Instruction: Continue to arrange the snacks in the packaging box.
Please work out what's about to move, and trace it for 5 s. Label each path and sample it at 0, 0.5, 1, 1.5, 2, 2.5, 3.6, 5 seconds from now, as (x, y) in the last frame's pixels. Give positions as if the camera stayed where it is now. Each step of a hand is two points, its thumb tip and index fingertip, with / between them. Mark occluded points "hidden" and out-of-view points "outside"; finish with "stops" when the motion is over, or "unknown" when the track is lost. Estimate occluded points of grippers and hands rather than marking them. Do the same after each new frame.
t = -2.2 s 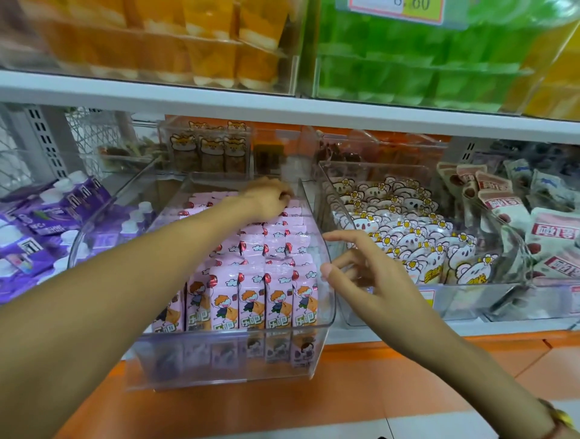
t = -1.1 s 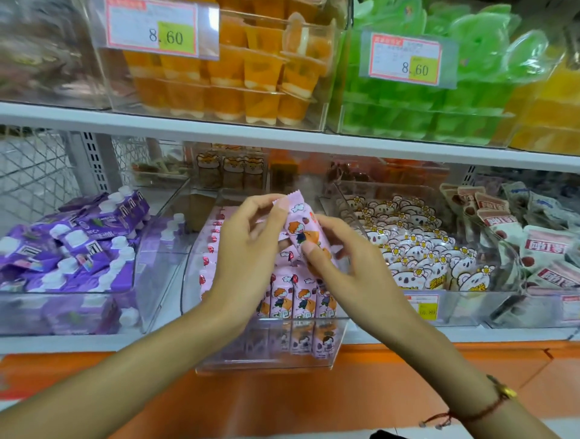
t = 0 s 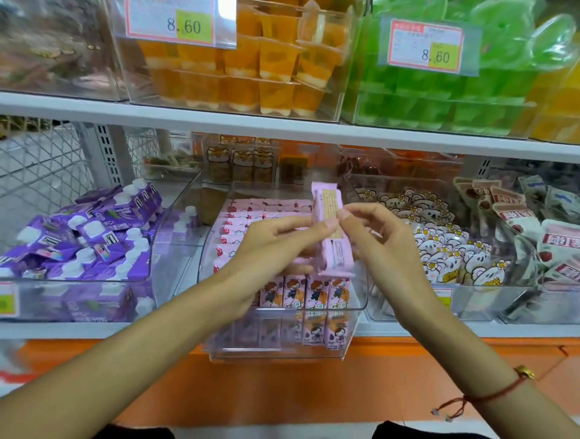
pink cartoon snack packet: (331, 229) (328, 215) (307, 200) (344, 204) (303, 189) (315, 190) hidden hidden
pink cartoon snack packet: hidden hidden hidden hidden hidden hidden (324, 201) (313, 219)
left hand: (335, 224)/(333, 215) (324, 236)/(328, 196) (309, 207)/(299, 192) (318, 218)/(319, 188) (313, 190)/(303, 172) (326, 198)/(316, 181) (330, 178)/(323, 180) (315, 245)/(308, 214)
right hand: (339, 213)/(333, 210) (332, 229)/(330, 196) (317, 235)/(327, 199) (369, 202)/(359, 199) (350, 251)/(348, 230) (350, 253)/(348, 235) (355, 253)/(356, 258) (312, 222)/(318, 205)

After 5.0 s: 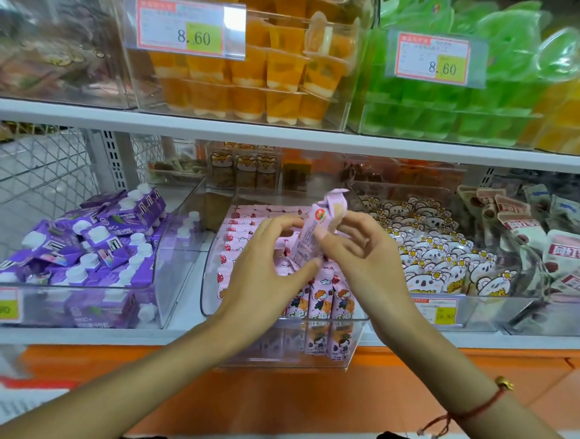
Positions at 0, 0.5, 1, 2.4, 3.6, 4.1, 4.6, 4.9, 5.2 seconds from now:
pink cartoon snack packet: (318, 228) (319, 214) (321, 242) (294, 190) (322, 225) hidden hidden hidden hidden
pink cartoon snack packet: hidden hidden hidden hidden hidden (331, 235) (336, 220) (321, 221) (329, 219)
left hand: (320, 254)/(313, 222) (312, 236)/(316, 204) (319, 227)/(325, 239) (286, 206)/(277, 183) (327, 224)/(319, 231) (332, 236)/(331, 238) (340, 195)/(340, 196) (305, 190)/(310, 181) (316, 251)/(309, 211)
right hand: (317, 231)/(323, 214) (324, 235)/(328, 217) (326, 222)/(319, 218) (376, 230)/(369, 218) (360, 258)/(353, 244) (360, 258)/(353, 243) (355, 238)/(360, 212) (314, 235)/(316, 209) (321, 219)/(324, 210)

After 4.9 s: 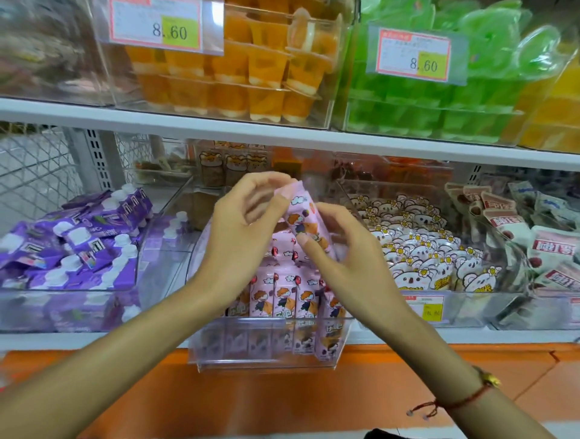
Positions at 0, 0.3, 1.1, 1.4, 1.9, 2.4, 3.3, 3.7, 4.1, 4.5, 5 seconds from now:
pink cartoon snack packet: (305, 220) (315, 217) (314, 217) (310, 225) (302, 215) (307, 219) (308, 227) (317, 233) hidden hidden hidden
pink cartoon snack packet: hidden hidden hidden hidden hidden hidden hidden hidden hidden (324, 257) (316, 214)
left hand: (289, 189)/(293, 179) (302, 250)/(294, 209) (310, 234)/(314, 212) (305, 231)/(316, 223) (302, 243)/(302, 208) (301, 226)/(287, 181) (320, 236)/(321, 216) (322, 239)/(315, 225) (330, 236)/(326, 238) (331, 253)/(327, 255) (309, 186)/(310, 170)
right hand: (299, 234)/(301, 207) (306, 217)/(310, 209) (328, 215)/(320, 203) (323, 221)/(315, 207) (305, 237)/(307, 203) (335, 213)/(338, 200) (346, 256)/(338, 238) (347, 258)/(339, 240) (347, 261)/(339, 248) (346, 260)/(342, 256) (309, 231)/(308, 208)

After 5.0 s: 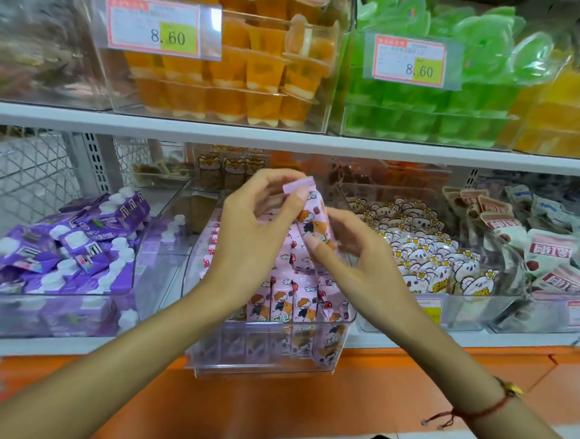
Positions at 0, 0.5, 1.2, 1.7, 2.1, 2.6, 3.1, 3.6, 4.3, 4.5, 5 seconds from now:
pink cartoon snack packet: (313, 218) (315, 219) (312, 213) (314, 220) (297, 208) (310, 217) (302, 218) (316, 243) hidden hidden hidden
pink cartoon snack packet: hidden hidden hidden hidden hidden hidden hidden hidden (329, 278) (325, 272) (326, 218)
left hand: (306, 190)/(307, 174) (318, 249)/(308, 217) (311, 234)/(312, 202) (314, 241)/(317, 215) (304, 233)/(301, 204) (304, 225)/(294, 190) (310, 217)/(301, 200) (331, 250)/(320, 221) (337, 276)/(327, 271) (329, 260)/(331, 263) (304, 185)/(313, 175)
right hand: (306, 235)/(305, 212) (310, 227)/(308, 219) (319, 225)/(318, 208) (321, 228)/(321, 196) (306, 245)/(316, 193) (335, 222)/(343, 204) (349, 240)/(354, 224) (341, 260)/(335, 241) (343, 265)/(341, 247) (341, 265)/(339, 248) (312, 235)/(314, 218)

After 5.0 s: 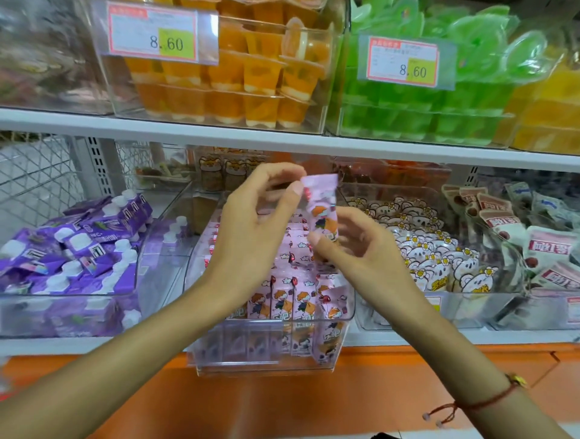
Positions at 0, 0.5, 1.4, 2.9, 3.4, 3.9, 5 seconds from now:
pink cartoon snack packet: (323, 217) (316, 217) (308, 221) (301, 239) (317, 256) hidden hidden
pink cartoon snack packet: hidden hidden hidden hidden hidden (331, 289) (299, 213)
left hand: (301, 185)/(310, 175) (313, 245)/(303, 214) (306, 237)/(311, 210) (311, 240)/(305, 216) (327, 260)/(316, 246) (336, 284)/(331, 283) (291, 231)/(291, 201)
right hand: (310, 233)/(312, 217) (318, 215)/(306, 209) (310, 233)/(311, 202) (341, 261)/(337, 239) (341, 263)/(335, 239) (344, 264)/(338, 246) (306, 222)/(304, 203)

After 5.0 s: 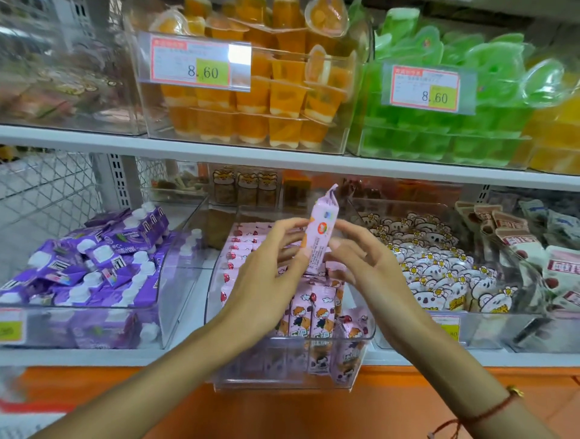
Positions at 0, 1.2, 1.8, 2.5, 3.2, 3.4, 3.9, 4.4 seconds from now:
pink cartoon snack packet: (321, 231) (314, 235) (325, 260) (343, 288) hidden hidden hidden hidden
pink cartoon snack packet: (350, 345) (350, 345) (350, 345) (350, 345) (341, 266) (324, 254) (318, 237) (322, 243)
left hand: (313, 248)/(313, 219) (317, 237)/(280, 193) (334, 265)/(330, 242) (349, 265)/(345, 274) (316, 221)/(323, 225) (287, 209)/(294, 208) (318, 228)/(310, 221) (322, 233)/(323, 231)
right hand: (328, 240)/(324, 221) (316, 258)/(315, 226) (364, 281)/(362, 265) (365, 292)/(358, 265) (362, 249)/(346, 239) (343, 252)/(321, 241) (337, 252)/(324, 226) (320, 265)/(330, 236)

